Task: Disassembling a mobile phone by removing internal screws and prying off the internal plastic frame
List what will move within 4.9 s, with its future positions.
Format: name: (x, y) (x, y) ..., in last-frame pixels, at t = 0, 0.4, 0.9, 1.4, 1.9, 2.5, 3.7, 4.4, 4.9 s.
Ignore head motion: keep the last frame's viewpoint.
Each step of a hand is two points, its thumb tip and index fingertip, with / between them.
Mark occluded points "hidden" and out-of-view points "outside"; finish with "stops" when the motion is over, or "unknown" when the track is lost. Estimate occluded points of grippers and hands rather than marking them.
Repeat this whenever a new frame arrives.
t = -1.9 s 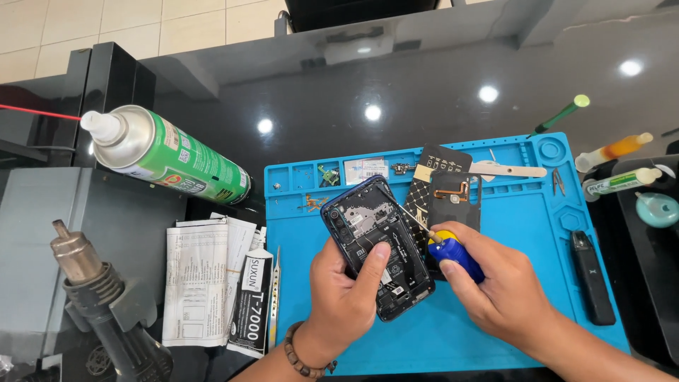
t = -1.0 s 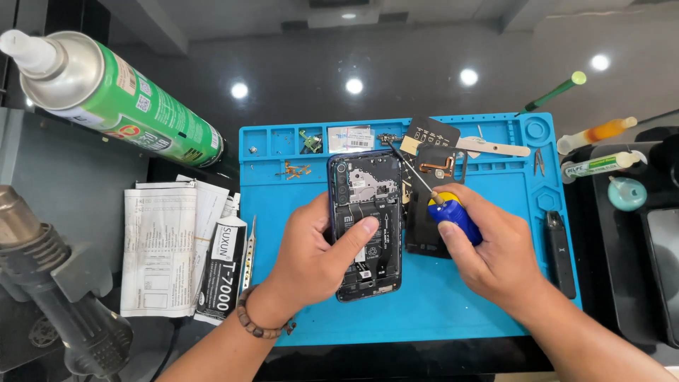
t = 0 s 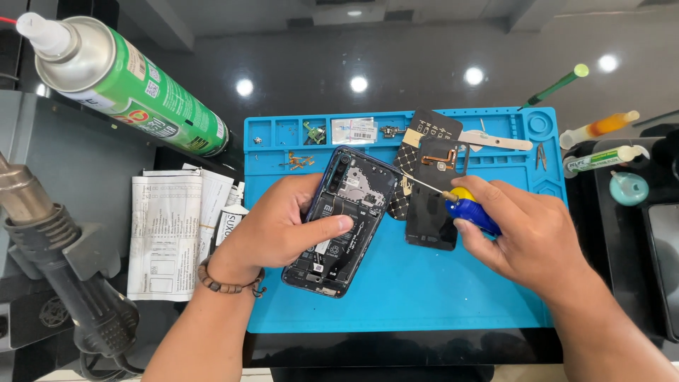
opened black smartphone: (342, 222) (351, 230) (358, 216) (352, 214) (352, 214) (349, 219) (350, 214) (343, 215) (348, 217)
blue and yellow rotary tool with metal shaft: (467, 208) (470, 208) (453, 201) (449, 192) (449, 193) (453, 198) (457, 201) stops
left hand: (351, 220)/(357, 212) (361, 227)/(364, 220) (363, 206)/(372, 180) (361, 198)/(363, 158) (366, 198)/(367, 158) (365, 200)/(366, 156) (361, 198)/(361, 161) (357, 202)/(359, 159) (361, 205)/(363, 162)
right hand: (462, 217)/(459, 187) (464, 216)/(461, 184) (448, 213)/(445, 168) (446, 202)/(447, 162) (445, 201)/(446, 165) (445, 207)/(448, 169) (451, 213)/(452, 175) (461, 207)/(455, 172) (458, 206)/(453, 172)

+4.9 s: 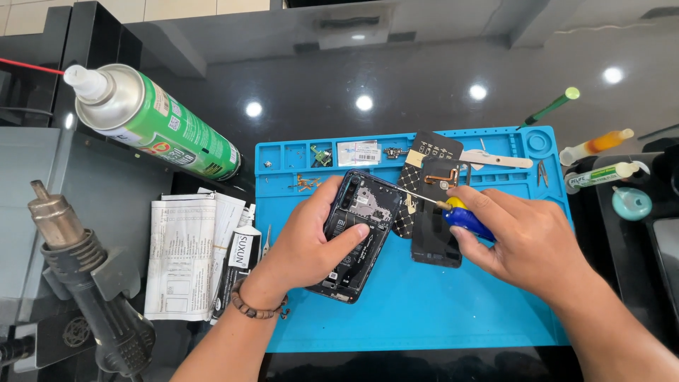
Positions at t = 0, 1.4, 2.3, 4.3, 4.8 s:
opened black smartphone: (354, 237) (368, 239) (372, 238) (347, 220) (454, 271)
blue and yellow rotary tool with metal shaft: (463, 216) (448, 218) (443, 219) (452, 235) (579, 326)
left hand: (366, 225)/(367, 183) (379, 227)/(378, 199) (381, 225)/(379, 192) (349, 204)/(339, 168) (472, 277)/(442, 227)
right hand: (460, 223)/(454, 191) (444, 227)/(442, 194) (438, 227)/(438, 195) (447, 246)/(459, 208) (570, 341)/(578, 293)

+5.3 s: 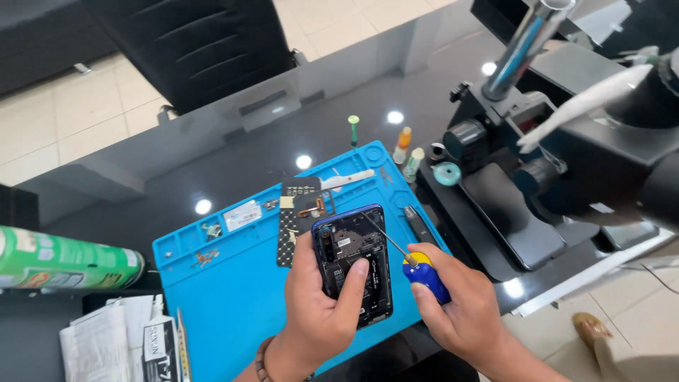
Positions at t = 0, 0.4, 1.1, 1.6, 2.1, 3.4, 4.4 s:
opened black smartphone: (354, 268) (249, 279) (236, 273) stops
blue and yellow rotary tool with metal shaft: (422, 273) (327, 244) (308, 250) (312, 247) (310, 244) (316, 236) (319, 233)
left hand: (363, 261)/(347, 230) (249, 266)/(231, 236) (236, 263)/(220, 244) (237, 264)/(223, 243) (238, 263)/(225, 243) (238, 262)/(225, 236) (240, 263)/(240, 236)
right hand: (417, 285)/(413, 250) (324, 257)/(315, 228) (305, 264)/(299, 235) (308, 261)/(302, 231) (307, 255)/(299, 229) (314, 244)/(305, 220) (319, 240)/(306, 216)

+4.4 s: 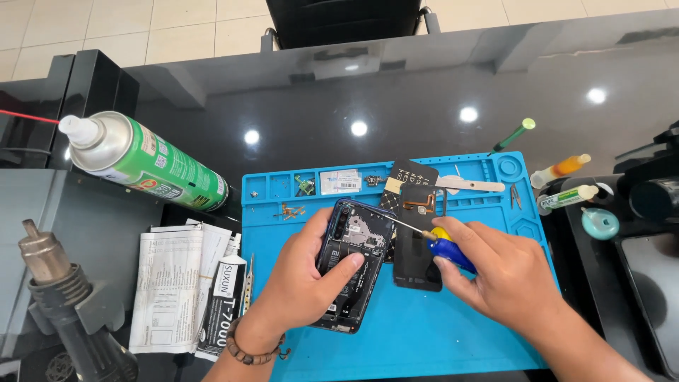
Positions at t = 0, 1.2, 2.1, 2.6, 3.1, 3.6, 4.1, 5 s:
opened black smartphone: (351, 265) (355, 274) (342, 259) (338, 250) (323, 246) (312, 241) (317, 245) (341, 255)
blue and yellow rotary tool with metal shaft: (447, 247) (443, 249) (449, 243) (429, 255) (417, 264) (413, 268) (413, 267) (425, 257)
left hand: (361, 253)/(361, 219) (372, 263)/(373, 229) (352, 247)/(353, 209) (343, 238)/(331, 203) (324, 234)/(303, 199) (313, 231)/(291, 200) (316, 236)/(295, 206) (345, 244)/(327, 210)
right hand: (441, 254)/(440, 222) (439, 259)/(436, 225) (446, 251)/(444, 222) (423, 265)/(421, 233) (411, 276)/(408, 242) (407, 281)/(404, 248) (408, 279)/(403, 247) (419, 268)/(416, 235)

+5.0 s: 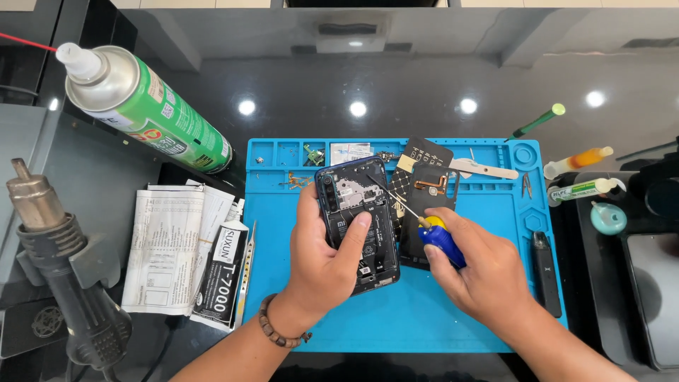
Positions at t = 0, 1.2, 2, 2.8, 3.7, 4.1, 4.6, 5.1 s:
opened black smartphone: (358, 227) (384, 273) (396, 213) (294, 182) (293, 184) (295, 183) (300, 185) (310, 190)
blue and yellow rotary tool with metal shaft: (438, 237) (453, 233) (484, 231) (434, 250) stops
left hand: (364, 215)/(346, 179) (406, 268)/(412, 227) (350, 232)/(374, 191) (302, 178)/(279, 152) (307, 183)/(282, 154) (309, 180)/(288, 152) (312, 182)/(297, 159) (324, 189)/(311, 171)
right hand: (431, 247)/(430, 214) (444, 253)/(432, 214) (458, 230)/(468, 202) (433, 263)/(412, 236) (433, 261)/(422, 236) stops

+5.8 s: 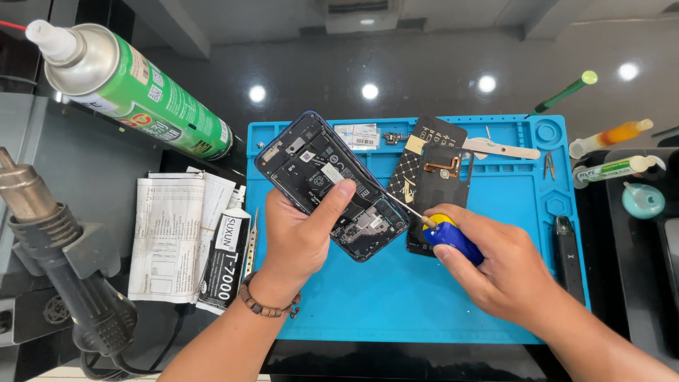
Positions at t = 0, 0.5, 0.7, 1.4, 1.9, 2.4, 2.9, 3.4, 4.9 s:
opened black smartphone: (332, 186) (342, 190) (346, 192) (353, 198) (354, 200) (354, 199) (356, 201) (356, 201) (376, 225)
blue and yellow rotary tool with metal shaft: (447, 235) (446, 233) (447, 232) (447, 230) (447, 230) (446, 231) (446, 231) (446, 230) (461, 215)
left hand: (348, 185)/(348, 174) (357, 191)/(359, 180) (360, 192)/(362, 181) (370, 199)/(372, 187) (373, 200)/(376, 192) (373, 200)/(374, 189) (371, 197)/(372, 184) (374, 199)/(375, 188) (393, 223)/(386, 230)
right hand: (439, 249)/(430, 222) (440, 248)/(432, 218) (439, 247)/(431, 217) (439, 245)/(432, 213) (439, 243)/(432, 215) (438, 245)/(431, 215) (438, 245)/(430, 213) (440, 243)/(431, 214) (454, 226)/(445, 200)

